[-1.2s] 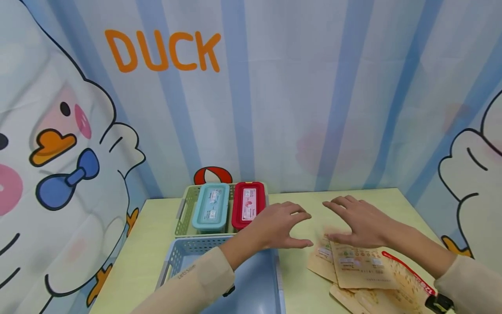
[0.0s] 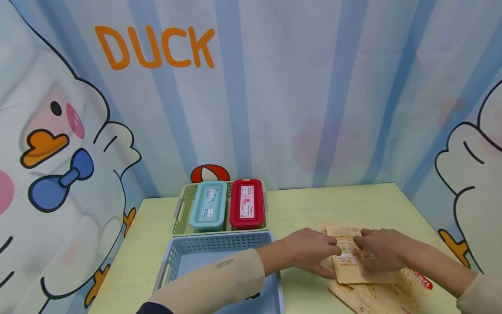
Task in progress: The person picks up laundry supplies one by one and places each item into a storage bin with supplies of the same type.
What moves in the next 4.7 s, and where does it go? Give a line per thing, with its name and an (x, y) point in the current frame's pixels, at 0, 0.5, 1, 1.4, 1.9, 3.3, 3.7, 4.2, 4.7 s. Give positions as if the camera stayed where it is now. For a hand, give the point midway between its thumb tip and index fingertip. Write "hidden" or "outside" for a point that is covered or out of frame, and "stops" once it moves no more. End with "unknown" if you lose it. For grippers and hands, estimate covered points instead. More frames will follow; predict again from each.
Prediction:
beige laundry pouch with red stripe: (357, 255) (355, 252) (354, 250) (353, 248) (349, 242) (332, 230) (330, 221) (328, 214) (322, 208)
left hand: (329, 259) (338, 269) (338, 272) (339, 265) (328, 248) (309, 221) (306, 209) (305, 201) (298, 193)
right hand: (351, 251) (357, 267) (350, 266) (353, 263) (347, 255) (343, 232) (341, 218) (341, 207) (336, 198)

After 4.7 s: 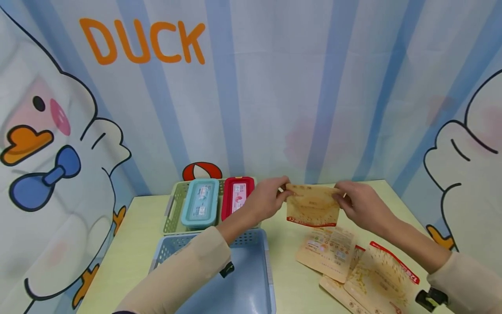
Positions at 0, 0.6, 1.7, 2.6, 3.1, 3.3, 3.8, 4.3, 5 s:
beige laundry pouch with red stripe: (313, 206) (303, 201) (282, 183) (263, 180) (255, 184) (254, 185) (245, 195) (234, 211) (220, 228)
left hand: (290, 191) (278, 186) (258, 170) (242, 164) (234, 163) (235, 164) (230, 173) (222, 182) (213, 202)
right hand: (327, 196) (317, 188) (303, 181) (285, 179) (276, 180) (275, 182) (265, 190) (253, 203) (239, 221)

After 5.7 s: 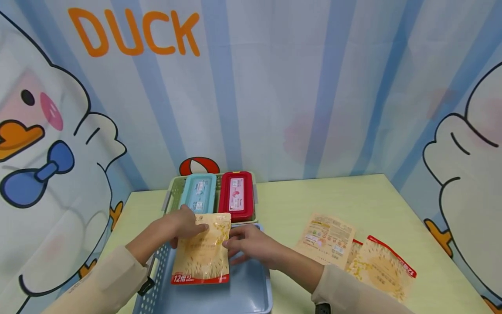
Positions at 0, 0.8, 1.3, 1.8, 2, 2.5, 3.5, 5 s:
beige laundry pouch with red stripe: (203, 249) (198, 266) (196, 275) (195, 278) (195, 279) (196, 282) (197, 283) (197, 291)
left hand: (199, 215) (196, 233) (197, 244) (199, 249) (198, 248) (199, 251) (201, 248) (238, 204)
right hand: (225, 233) (220, 249) (217, 257) (215, 263) (215, 264) (217, 265) (220, 268) (262, 211)

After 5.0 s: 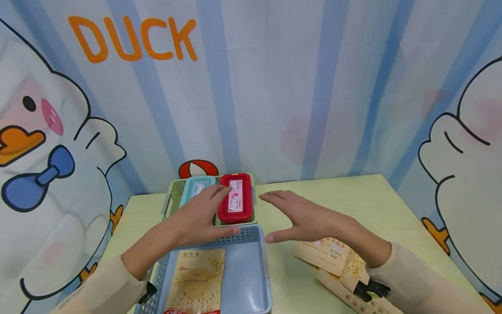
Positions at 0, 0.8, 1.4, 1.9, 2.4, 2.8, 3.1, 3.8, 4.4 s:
beige laundry pouch with red stripe: (323, 249) (323, 249) (323, 249) (323, 249) (323, 249) (323, 249) (320, 247) (321, 237) (321, 235)
left hand: (236, 205) (247, 191) (256, 193) (273, 215) (289, 225) (293, 235) (293, 247) (297, 245) (299, 243)

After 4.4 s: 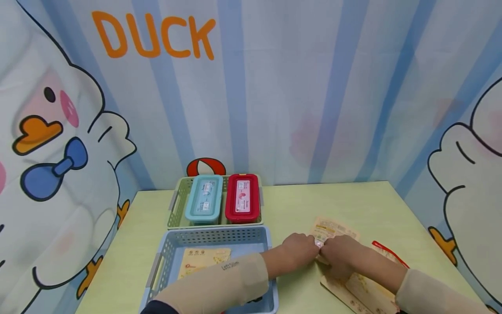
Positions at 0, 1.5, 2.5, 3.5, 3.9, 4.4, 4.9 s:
beige laundry pouch with red stripe: (329, 239) (326, 232) (325, 216) (320, 204) (314, 195) (311, 193) (312, 183)
left hand: (305, 246) (298, 237) (301, 209) (295, 194) (290, 188) (285, 186) (280, 177)
right hand: (324, 258) (324, 241) (333, 211) (334, 185) (330, 190) (327, 192) (329, 183)

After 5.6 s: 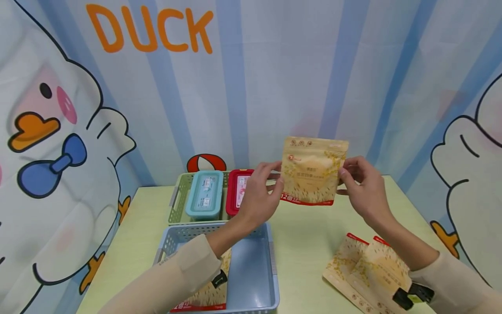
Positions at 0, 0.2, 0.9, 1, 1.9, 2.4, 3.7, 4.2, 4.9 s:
beige laundry pouch with red stripe: (313, 171) (311, 170) (301, 163) (298, 163) (269, 186) (253, 205) (239, 242) (236, 255) (238, 263)
left hand: (281, 170) (280, 169) (275, 165) (272, 164) (249, 178) (236, 192) (226, 222) (227, 235) (227, 243)
right hand: (331, 168) (329, 167) (323, 162) (320, 162) (293, 178) (276, 195) (259, 223) (252, 237) (248, 245)

